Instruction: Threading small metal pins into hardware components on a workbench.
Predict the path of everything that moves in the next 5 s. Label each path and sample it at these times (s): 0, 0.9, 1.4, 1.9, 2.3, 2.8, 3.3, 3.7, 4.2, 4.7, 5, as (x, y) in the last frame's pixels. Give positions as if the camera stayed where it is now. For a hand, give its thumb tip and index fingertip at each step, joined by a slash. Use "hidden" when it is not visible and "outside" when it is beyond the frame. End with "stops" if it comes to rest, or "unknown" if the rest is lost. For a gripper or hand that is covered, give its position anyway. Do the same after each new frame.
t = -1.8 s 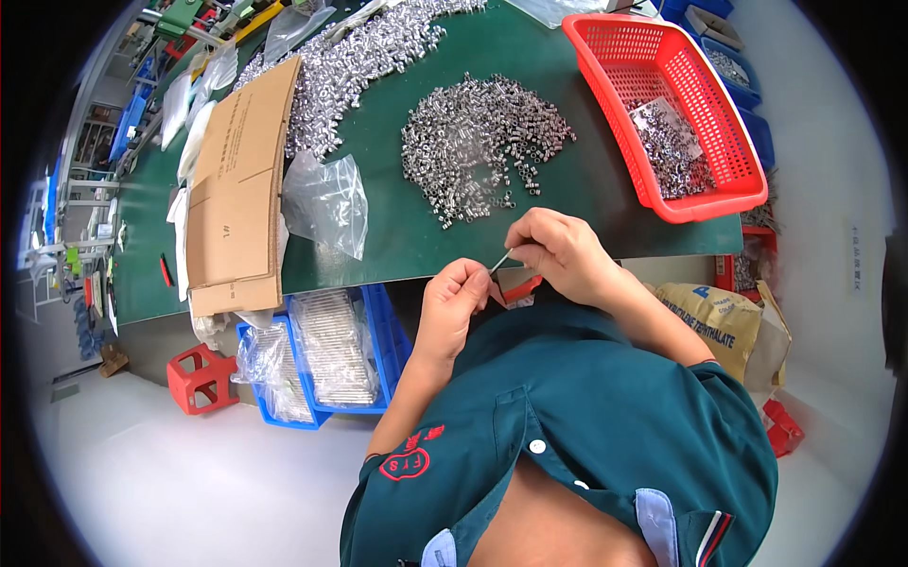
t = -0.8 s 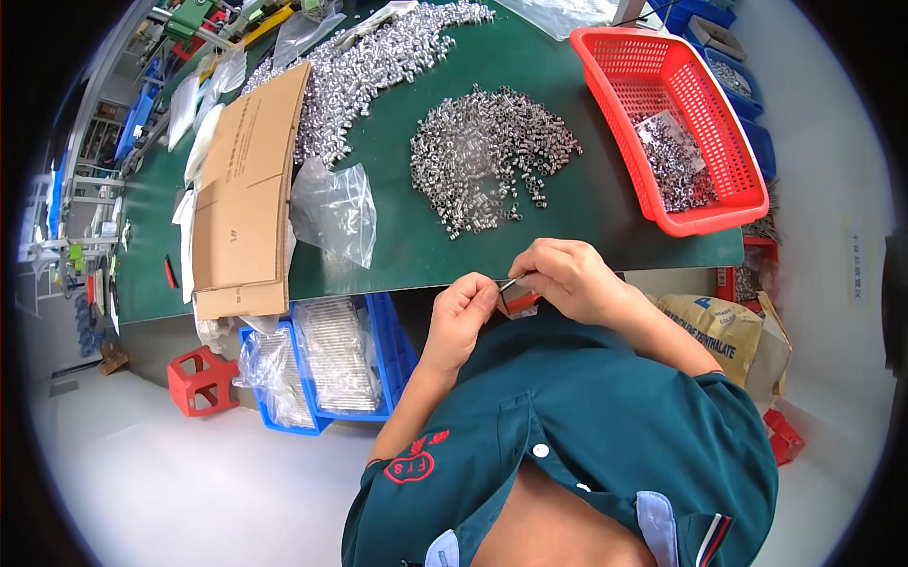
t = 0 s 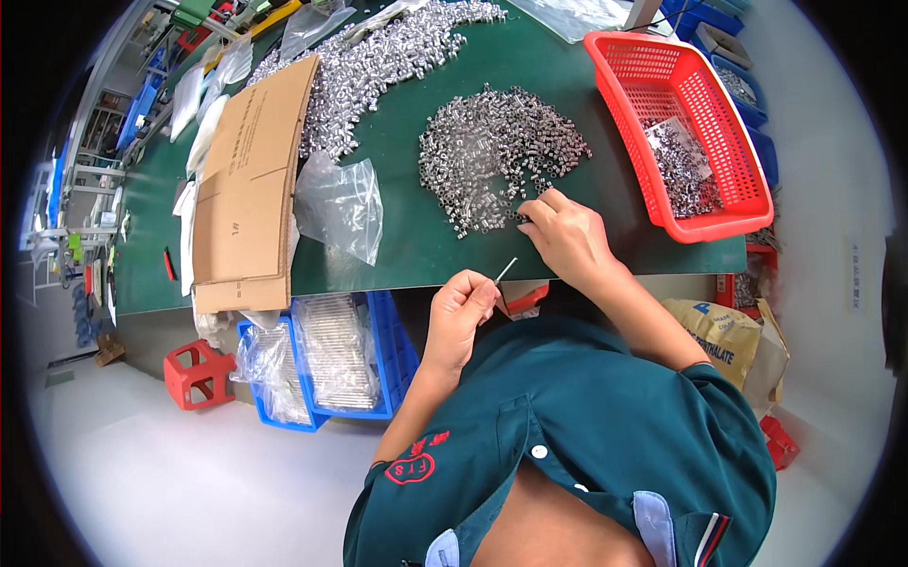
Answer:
thin metal pin: (504, 271) (501, 268) (509, 271) (512, 284) (522, 286) (507, 275) (513, 275) (512, 283) (515, 281) (509, 269) (506, 268)
right hand: (530, 226)/(529, 212) (542, 245)/(537, 233) (536, 259)/(532, 252) (532, 276)/(534, 267) (517, 300)/(519, 286) (543, 236)/(537, 224) (537, 267)/(532, 258) (539, 277)/(536, 268) (541, 276)/(540, 265) (547, 251)/(545, 237) (544, 234)/(543, 224)

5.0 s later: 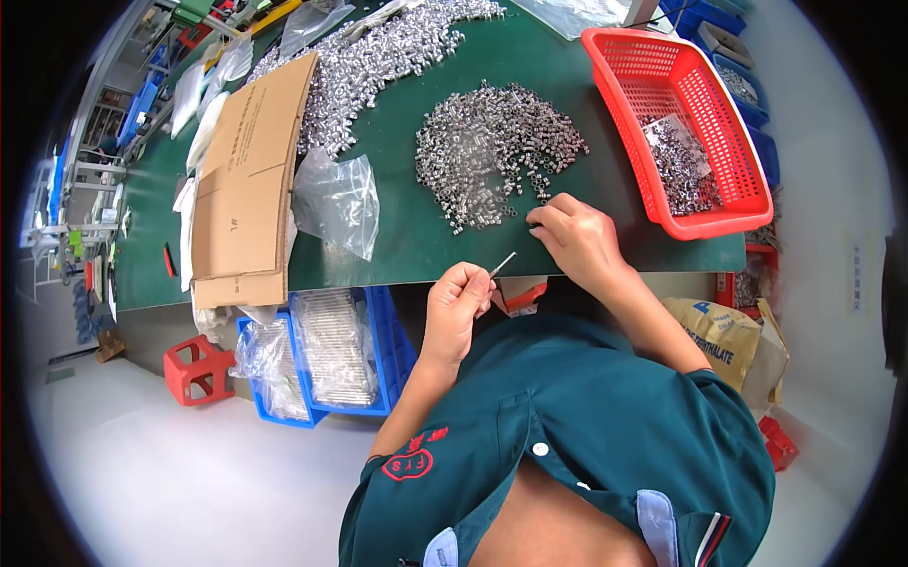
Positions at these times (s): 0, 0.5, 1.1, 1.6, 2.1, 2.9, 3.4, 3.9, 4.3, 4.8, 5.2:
small metal ring: (531, 224) (524, 251) hidden hidden hidden hidden hidden hidden hidden hidden hidden
small metal ring: (529, 213) (529, 213) (524, 227) (520, 239) (517, 260) hidden hidden hidden hidden hidden hidden
right hand: (541, 230)/(540, 221) (529, 252)/(530, 247) (539, 239)/(537, 224) (530, 240)/(529, 231) (529, 261)/(527, 251) (528, 224)/(525, 207) (520, 221)/(516, 214) (541, 236)/(542, 223) (538, 238)/(540, 229) (525, 264)/(523, 256) (531, 271)/(531, 263)

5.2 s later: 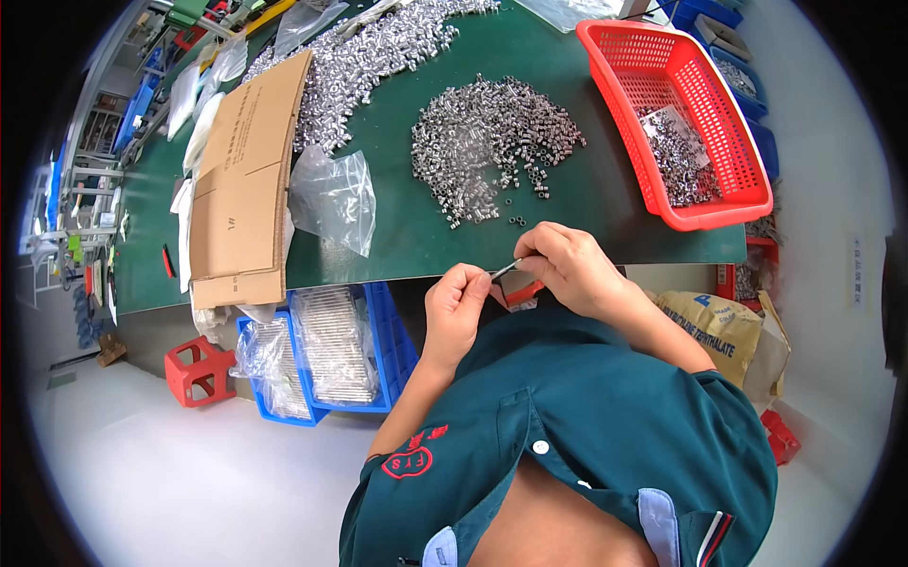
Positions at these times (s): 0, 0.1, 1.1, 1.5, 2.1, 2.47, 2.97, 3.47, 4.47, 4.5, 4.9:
thin metal pin: (502, 271) (503, 270) (501, 266) (500, 265) (502, 268) (502, 265) (504, 266) (491, 261) (516, 259) (519, 257) (585, 242)
small metal ring: (521, 221) (521, 221) (522, 221) (511, 256) (513, 259) (513, 256) hidden hidden hidden hidden hidden
small metal ring: (512, 220) (512, 220) (512, 220) (512, 220) (512, 220) (512, 220) (512, 220) (516, 218) (529, 247) (533, 245) hidden
right hand: (530, 264)/(530, 256) (530, 265)/(530, 256) (532, 226)/(538, 219) (520, 254)/(519, 249) (523, 256)/(520, 251) (520, 254)/(521, 253) (524, 263)/(517, 246) (526, 222)/(527, 210) (540, 250)/(538, 244) (542, 250)/(542, 243) (617, 237)/(622, 232)

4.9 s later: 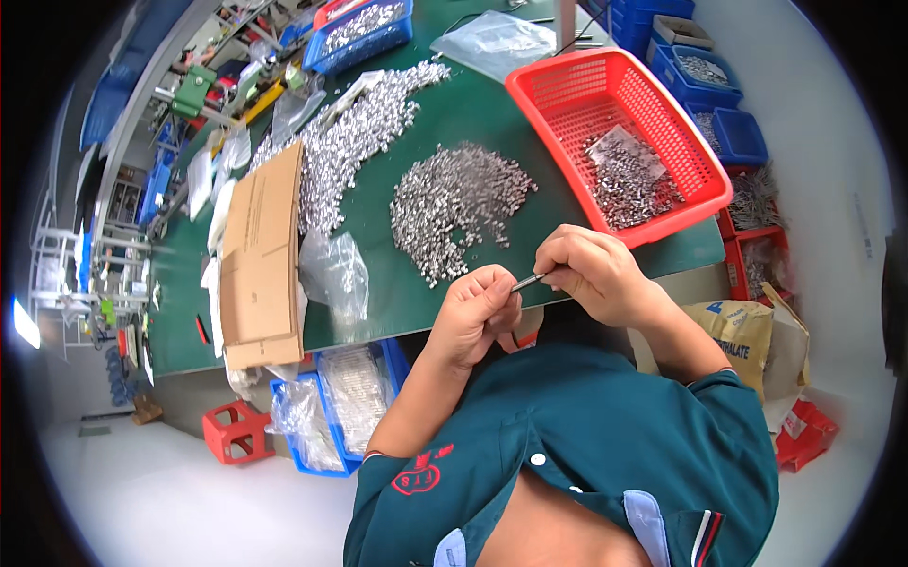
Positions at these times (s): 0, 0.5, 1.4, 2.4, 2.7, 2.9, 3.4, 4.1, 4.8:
thin metal pin: (525, 282) (596, 188) hidden (473, 308) (473, 310) (474, 316) (467, 311) (456, 313) (479, 324)
left hand: (502, 273)/(505, 297) (574, 182)/(572, 209) (477, 191)/(490, 209) (466, 322)/(473, 326) (468, 325)/(475, 329) (469, 328)/(475, 333) (459, 325)/(467, 329) (456, 330)/(464, 326) (473, 333)/(479, 331)
right hand: (552, 272)/(551, 267) (616, 194)/(614, 172) (621, 204)/(622, 191) (483, 293)/(483, 291) (480, 297)/(480, 294) (481, 306)/(481, 303) (489, 298)/(486, 287) (487, 273)/(488, 267) (499, 308)/(495, 304)

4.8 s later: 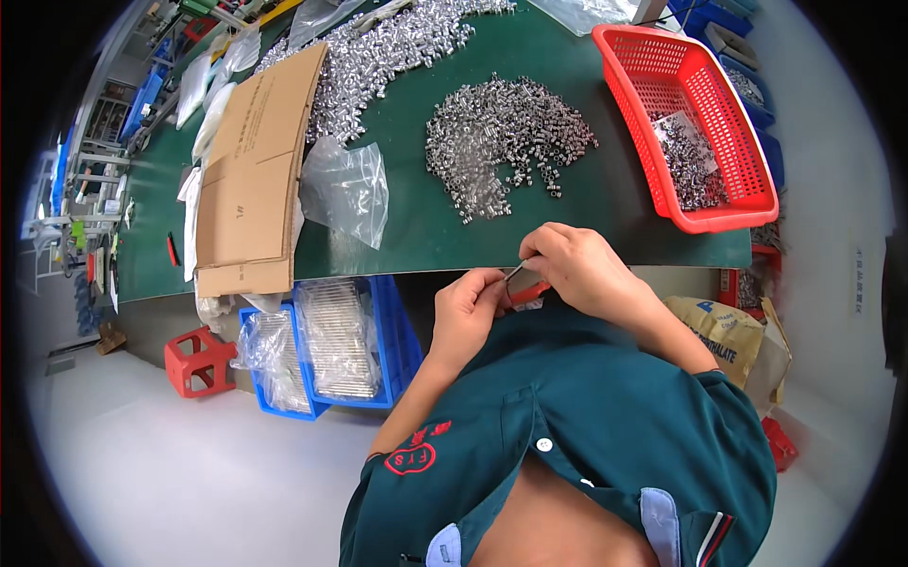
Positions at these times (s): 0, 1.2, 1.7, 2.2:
thin metal pin: (512, 274) (486, 258) stops
left hand: (502, 283)/(507, 281) (481, 275)/(488, 273) stops
right hand: (541, 261)/(537, 255) (520, 222)/(519, 213) (547, 221)/(546, 206) (548, 221)/(545, 208)

